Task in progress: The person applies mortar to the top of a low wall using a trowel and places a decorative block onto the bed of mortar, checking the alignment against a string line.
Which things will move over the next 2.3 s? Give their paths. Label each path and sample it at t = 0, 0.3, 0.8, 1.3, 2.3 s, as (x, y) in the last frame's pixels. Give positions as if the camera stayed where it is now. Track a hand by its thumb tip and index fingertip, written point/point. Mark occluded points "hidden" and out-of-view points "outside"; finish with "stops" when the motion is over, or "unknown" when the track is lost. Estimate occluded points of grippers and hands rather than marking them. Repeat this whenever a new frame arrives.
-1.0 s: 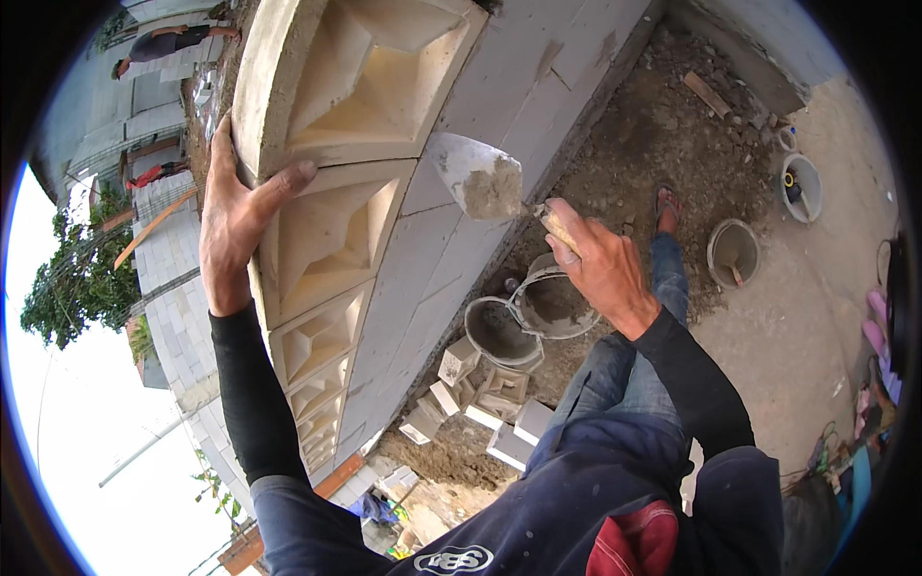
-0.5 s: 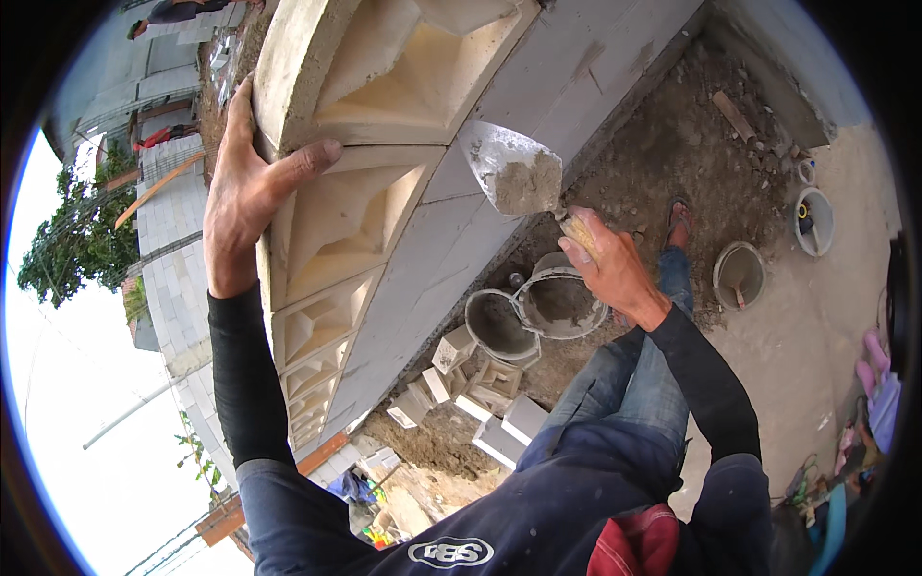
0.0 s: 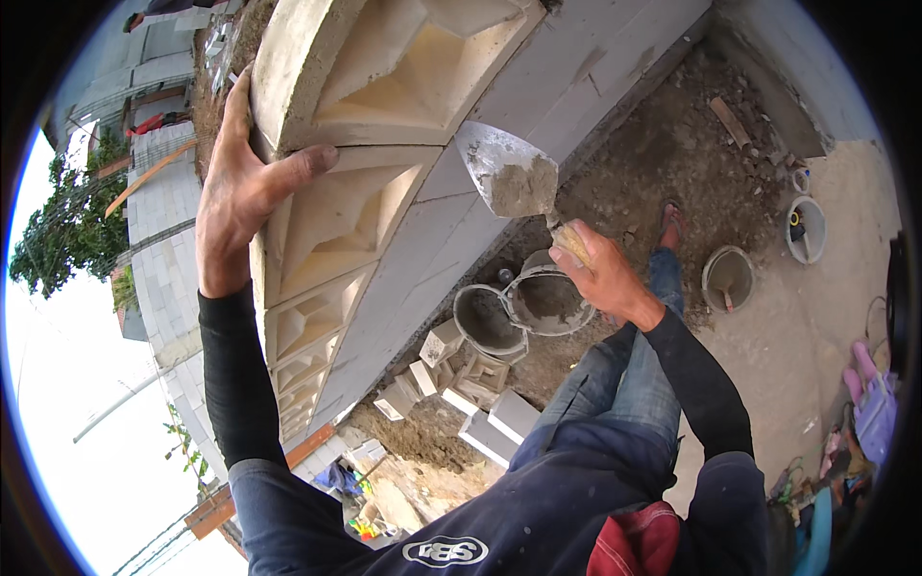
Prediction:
metal trowel with wooden handle: (521, 184) (538, 170) (757, 280) (714, 296) (622, 346)
left hand: (325, 156)/(269, 67) (336, 147)/(260, 57) (499, 236)/(418, 190) (533, 479)/(531, 481) (475, 415)/(472, 404)
right hand: (554, 252)/(562, 229) (573, 226)/(590, 211) (745, 329)/(749, 329) (728, 340)/(734, 332) (628, 391)/(641, 383)

